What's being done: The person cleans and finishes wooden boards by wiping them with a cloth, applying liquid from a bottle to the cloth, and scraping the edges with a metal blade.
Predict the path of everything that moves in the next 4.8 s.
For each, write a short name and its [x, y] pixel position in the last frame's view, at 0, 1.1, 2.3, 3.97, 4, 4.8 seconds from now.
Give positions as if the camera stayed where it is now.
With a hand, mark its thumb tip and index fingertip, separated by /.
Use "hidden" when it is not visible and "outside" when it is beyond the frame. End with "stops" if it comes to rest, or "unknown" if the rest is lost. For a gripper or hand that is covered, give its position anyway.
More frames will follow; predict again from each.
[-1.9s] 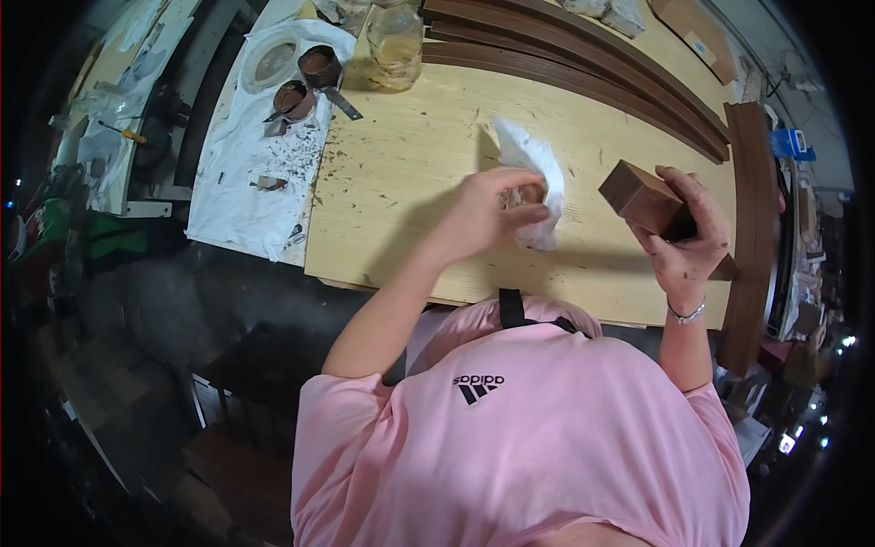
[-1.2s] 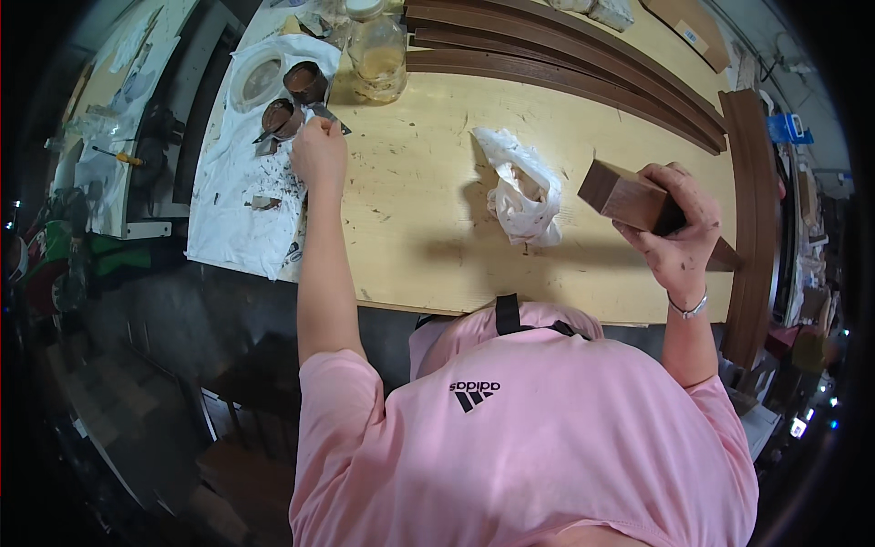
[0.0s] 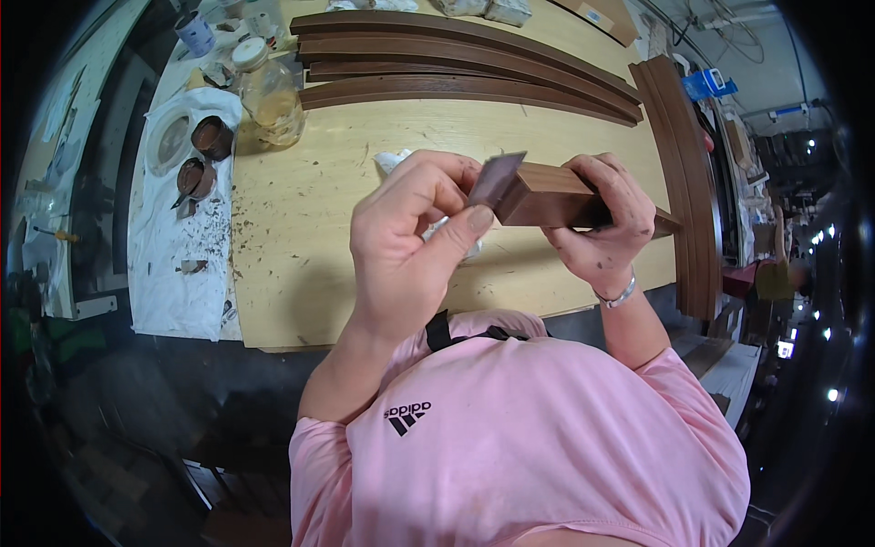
metal scraper blade: [492, 185] [489, 178] [514, 238] [338, 216] [338, 216] [350, 191]
long brown wooden board: [567, 201] [579, 201] [578, 198] [567, 238] [567, 238] [562, 230]
left hand: [485, 212]/[474, 215] [489, 198]/[471, 200] [520, 226]/[496, 222] [470, 239]/[502, 200] [470, 241]/[502, 200] [348, 201]/[340, 196]
right hand: [558, 210]/[571, 165] [562, 214]/[583, 167] [573, 258]/[560, 202] [543, 246]/[549, 201] [543, 245]/[549, 201] [554, 232]/[573, 220]

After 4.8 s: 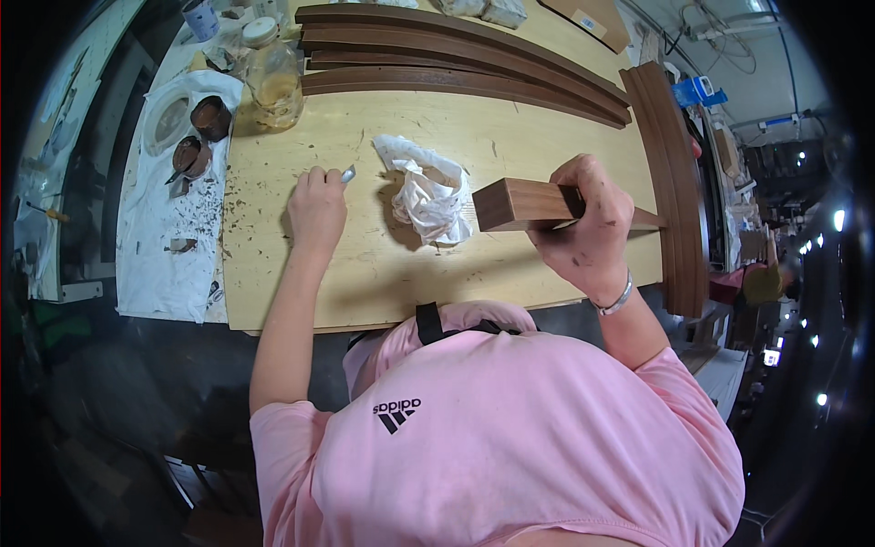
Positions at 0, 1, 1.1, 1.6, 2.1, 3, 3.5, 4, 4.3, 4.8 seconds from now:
metal scraper blade: [344, 176] [484, 199] [483, 164] [503, 149] [507, 137] [525, 165] [491, 102] [476, 107] [458, 120] [422, 147]
long brown wooden board: [554, 206] [563, 189] [563, 196] [570, 193] [571, 193] [587, 167] [585, 176] [577, 186] [573, 186] [534, 206]
left hand: [342, 187]/[334, 181] [501, 212]/[477, 199] [496, 191]/[468, 188] [497, 172]/[471, 174] [506, 160]/[481, 162] [505, 203]/[525, 188] [528, 156]/[520, 145] [504, 143]/[512, 151] [497, 170]/[510, 160] [451, 194]/[465, 186]
right hand: [545, 210]/[564, 195] [555, 200]/[571, 176] [559, 201]/[574, 181] [563, 198]/[584, 181] [567, 203]/[583, 179] [578, 174]/[602, 160] [578, 178]/[601, 162] [566, 184]/[593, 170] [562, 188]/[589, 174] [521, 216]/[545, 197]

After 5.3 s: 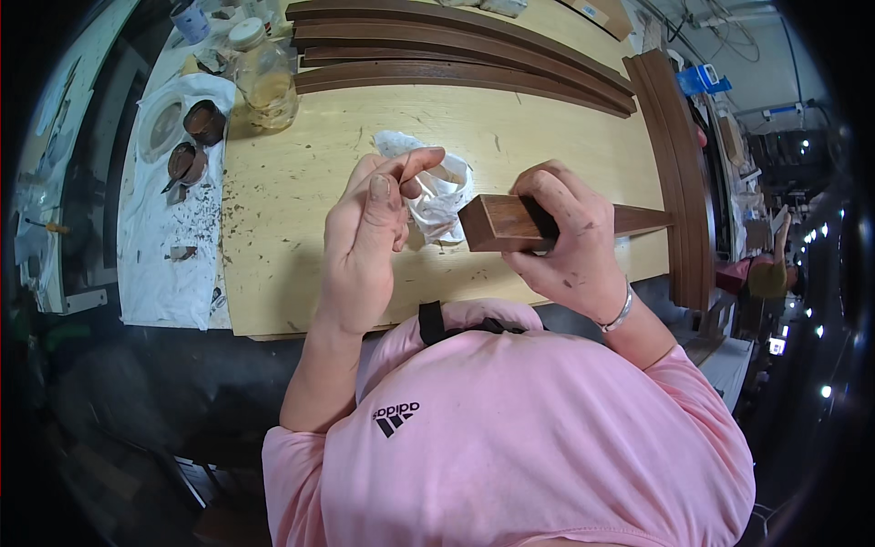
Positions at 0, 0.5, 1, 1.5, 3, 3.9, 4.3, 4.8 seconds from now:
metal scraper blade: [438, 201] [456, 249] [453, 234] [454, 242] [471, 249] [434, 172] [358, 148] [364, 166]
long brown wooden board: [533, 223] [513, 237] [512, 257] [514, 261] [524, 239] [530, 241] [533, 232] [578, 224]
left hand: [384, 175]/[427, 161] [462, 241]/[440, 242] [456, 251]/[430, 252] [463, 263]/[439, 263] [473, 248]/[444, 254] [440, 194]/[424, 204] [352, 174]/[344, 160] [423, 234]/[424, 206]
right hand: [513, 241]/[521, 203] [490, 256]/[503, 220] [493, 274]/[504, 239] [498, 281]/[506, 240] [500, 254]/[519, 223] [504, 251]/[523, 220] [496, 257]/[509, 208] [457, 274]/[472, 232]

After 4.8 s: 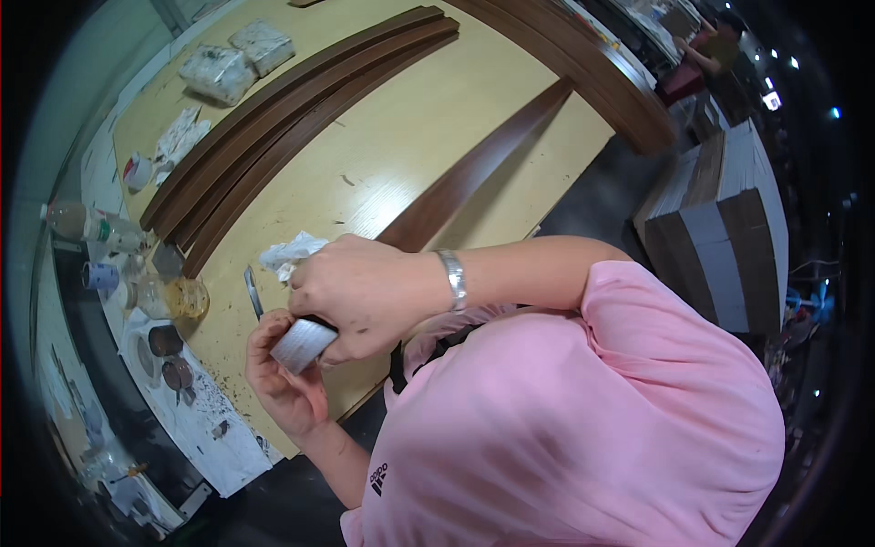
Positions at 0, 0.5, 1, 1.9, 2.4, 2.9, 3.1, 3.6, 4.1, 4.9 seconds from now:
stained white cloth: [291, 256] [291, 256] [291, 256] [232, 171] [228, 252] stops
long brown wooden board: [417, 223] [417, 199] [380, 172] [433, 179] [476, 202] [549, 113] [582, 47] [581, 37] [572, 38] [579, 35]
left hand: [278, 362]/[280, 330] [258, 335]/[252, 322] [187, 301]/[188, 279] [229, 206]/[220, 179] [448, 188]/[451, 194] [455, 160]/[458, 165] [467, 192]/[462, 192] [467, 196]/[466, 196] [468, 199]/[467, 198] [458, 204]/[453, 204]
right hand: [339, 356]/[327, 317] [532, 124]/[520, 116] [516, 119]/[503, 102] [568, 207]/[555, 225] [573, 228]/[560, 239] [599, 154]/[596, 132] [621, 91]/[625, 75] [599, 55]/[604, 48] [590, 52]/[594, 50] [471, 55]/[459, 42]

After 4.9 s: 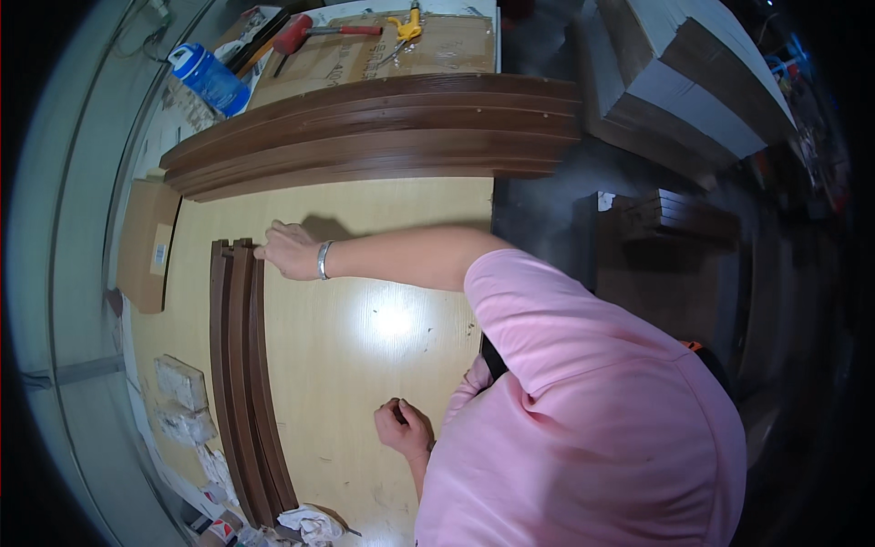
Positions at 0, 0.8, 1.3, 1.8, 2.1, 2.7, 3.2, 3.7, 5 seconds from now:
stained white cloth: [313, 525] [313, 525] [313, 525] [313, 525] [313, 525] [313, 525] [321, 488] [417, 372] [375, 519]
long brown wooden board: [246, 390] [255, 377] [273, 381] [302, 392] [354, 402] [429, 396] [411, 395] [392, 442] [382, 419]
long brown wooden board: [264, 390] [277, 381] [299, 386] [284, 384] stops
left hand: [401, 404]/[398, 405] [407, 397]/[404, 399] [405, 397]/[402, 398] [355, 469]/[354, 462] [323, 479]/[325, 470] [379, 506]/[384, 501] [319, 506]/[315, 503] [434, 393]/[409, 362] [372, 541]/[359, 526]
right hand: [283, 262]/[264, 257] [291, 275]/[272, 261] [313, 270]/[293, 250] [353, 300]/[336, 279] [473, 302]/[459, 274] [513, 285]/[484, 251] [433, 299]/[427, 293] [413, 284]/[415, 307] [371, 496]/[358, 492]

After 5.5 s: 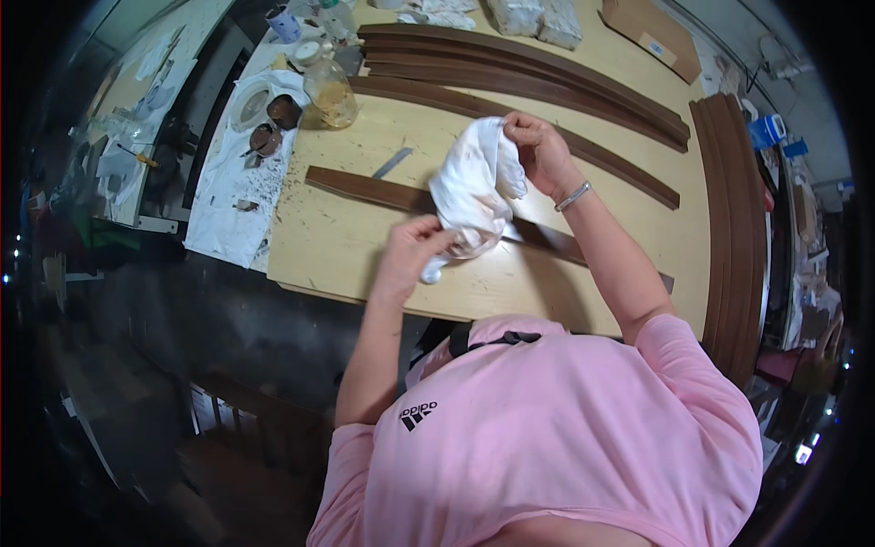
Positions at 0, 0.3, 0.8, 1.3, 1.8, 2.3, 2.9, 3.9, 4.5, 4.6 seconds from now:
stained white cloth: [476, 187] [416, 171] [355, 165] [363, 163] [422, 191] [414, 190] [412, 189] [304, 192] [533, 221] [615, 278]
long brown wooden board: [509, 228] [509, 228] [509, 228] [509, 228] [509, 228] [509, 228] [509, 228] [509, 228] [484, 222] [505, 223]
clear bottle of yellowish liquid: [328, 90] [328, 90] [336, 77] [451, 160] [477, 171] [486, 156] [488, 161] [356, 90] stops
left hand: [449, 234]/[444, 208] [452, 226]/[448, 211] [387, 224]/[381, 206] [380, 180]/[360, 154] [396, 178]/[416, 168] [395, 184]/[415, 176] [392, 187]/[414, 176] [353, 216]/[339, 202] [541, 265]/[546, 250] [594, 308]/[593, 298]
right hand: [502, 134]/[503, 132] [430, 122]/[424, 125] [333, 113]/[343, 70] [489, 191]/[467, 136] [516, 199]/[499, 150] [534, 164]/[515, 136] [535, 167]/[517, 140] [568, 206]/[568, 163] [654, 289]/[660, 267] [658, 289]/[666, 269]

